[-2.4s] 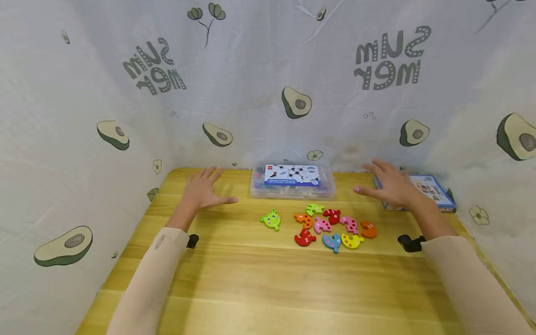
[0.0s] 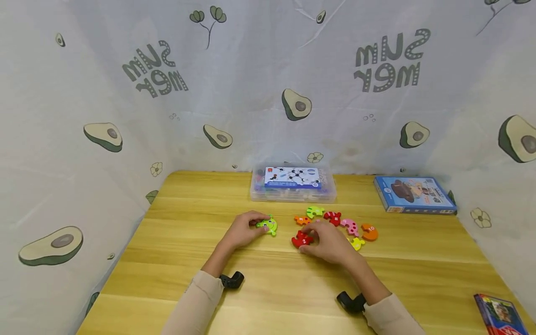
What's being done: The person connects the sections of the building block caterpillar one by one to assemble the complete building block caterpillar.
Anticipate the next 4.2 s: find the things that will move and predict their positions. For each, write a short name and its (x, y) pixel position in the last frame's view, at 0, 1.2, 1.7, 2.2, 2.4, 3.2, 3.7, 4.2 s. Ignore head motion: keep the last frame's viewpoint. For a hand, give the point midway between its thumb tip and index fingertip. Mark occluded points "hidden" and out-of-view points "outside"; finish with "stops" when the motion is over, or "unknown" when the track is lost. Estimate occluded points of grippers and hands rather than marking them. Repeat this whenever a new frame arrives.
red caterpillar body block: (301, 240) (278, 234) (277, 235) (277, 235) (275, 234) (271, 232) stops
orange spotted caterpillar block: (303, 221) (303, 221) (303, 221) (303, 221) (302, 222) (299, 228) (295, 231) (291, 231)
right hand: (310, 243) (284, 237) (284, 239) (284, 239) (291, 230) (314, 232) (304, 235) (298, 235)

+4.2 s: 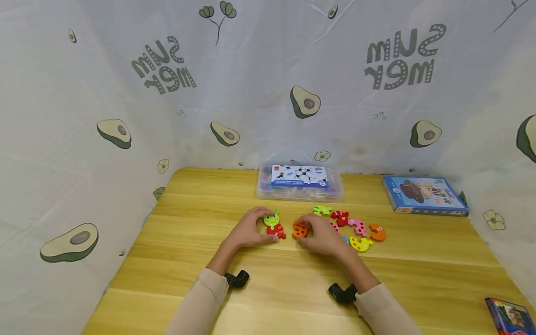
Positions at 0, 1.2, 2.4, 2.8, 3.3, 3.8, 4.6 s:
orange spotted caterpillar block: (300, 231) (286, 237) (285, 238) stops
pink spotted caterpillar block: (334, 226) (334, 226) (330, 227) (324, 230) (317, 230) (316, 231) (310, 230)
right hand: (305, 234) (293, 241) (336, 228) (329, 235) (327, 232) (324, 236) (317, 234)

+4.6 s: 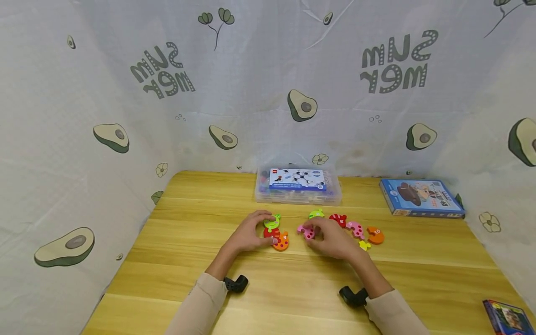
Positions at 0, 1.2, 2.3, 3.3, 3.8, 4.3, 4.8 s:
pink spotted caterpillar block: (307, 233) (290, 235) (291, 235) (289, 231) stops
green striped caterpillar block: (317, 214) (317, 214) (315, 217) (313, 228) (311, 231) (311, 227) (308, 221)
right hand: (315, 237) (298, 240) (324, 224) (323, 231) (320, 235) (321, 231) (318, 226)

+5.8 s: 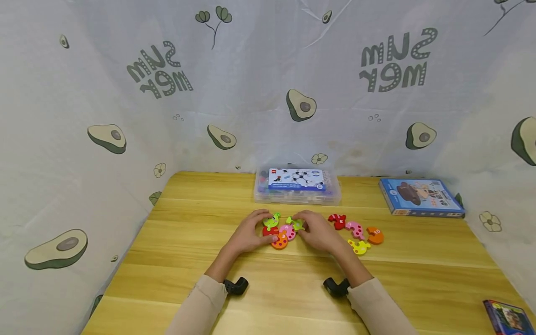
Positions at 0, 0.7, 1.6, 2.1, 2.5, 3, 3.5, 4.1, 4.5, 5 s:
green striped caterpillar block: (296, 224) (296, 225) (297, 224) (296, 224) (295, 222) (290, 220) stops
blue caterpillar body block: (338, 253) (338, 253) (338, 253) (338, 246) (333, 242) (327, 241) (316, 232) (304, 227) (300, 226) (298, 228)
right hand: (306, 227) (308, 228) (342, 233) (345, 248) (341, 245) (333, 243) (323, 232) (311, 226) (307, 226) (305, 228)

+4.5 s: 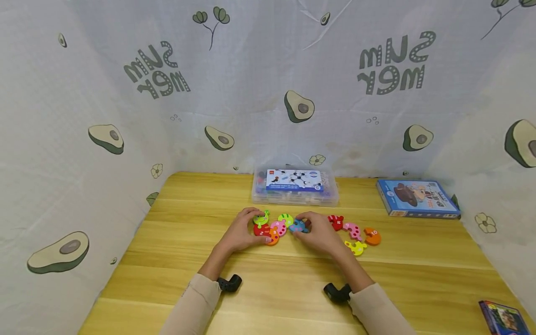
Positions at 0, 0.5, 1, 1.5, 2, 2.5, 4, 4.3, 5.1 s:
yellow spotted caterpillar block: hidden hidden hidden hidden (354, 247) (351, 247) (334, 236) (322, 234) (306, 236)
right hand: (305, 228) (303, 229) (311, 227) (340, 226) (358, 242) (356, 247) (342, 238) (330, 237) (315, 238)

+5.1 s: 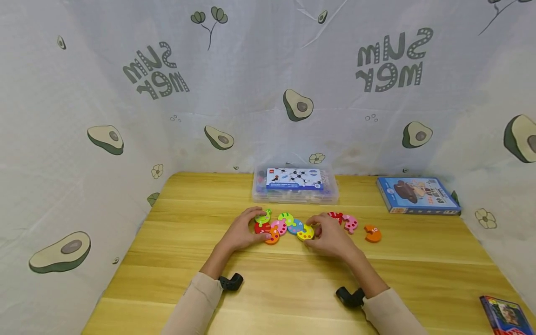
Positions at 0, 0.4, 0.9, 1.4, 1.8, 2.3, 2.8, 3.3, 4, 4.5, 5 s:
red striped caterpillar block: (336, 217) (336, 217) (336, 217) (335, 219) (336, 219) (333, 219) (329, 220) (318, 221) (313, 225) stops
right hand: (316, 236) (315, 237) (332, 229) (349, 225) (346, 221) (343, 223) (339, 224) (328, 226) (322, 230) (327, 227) (355, 222)

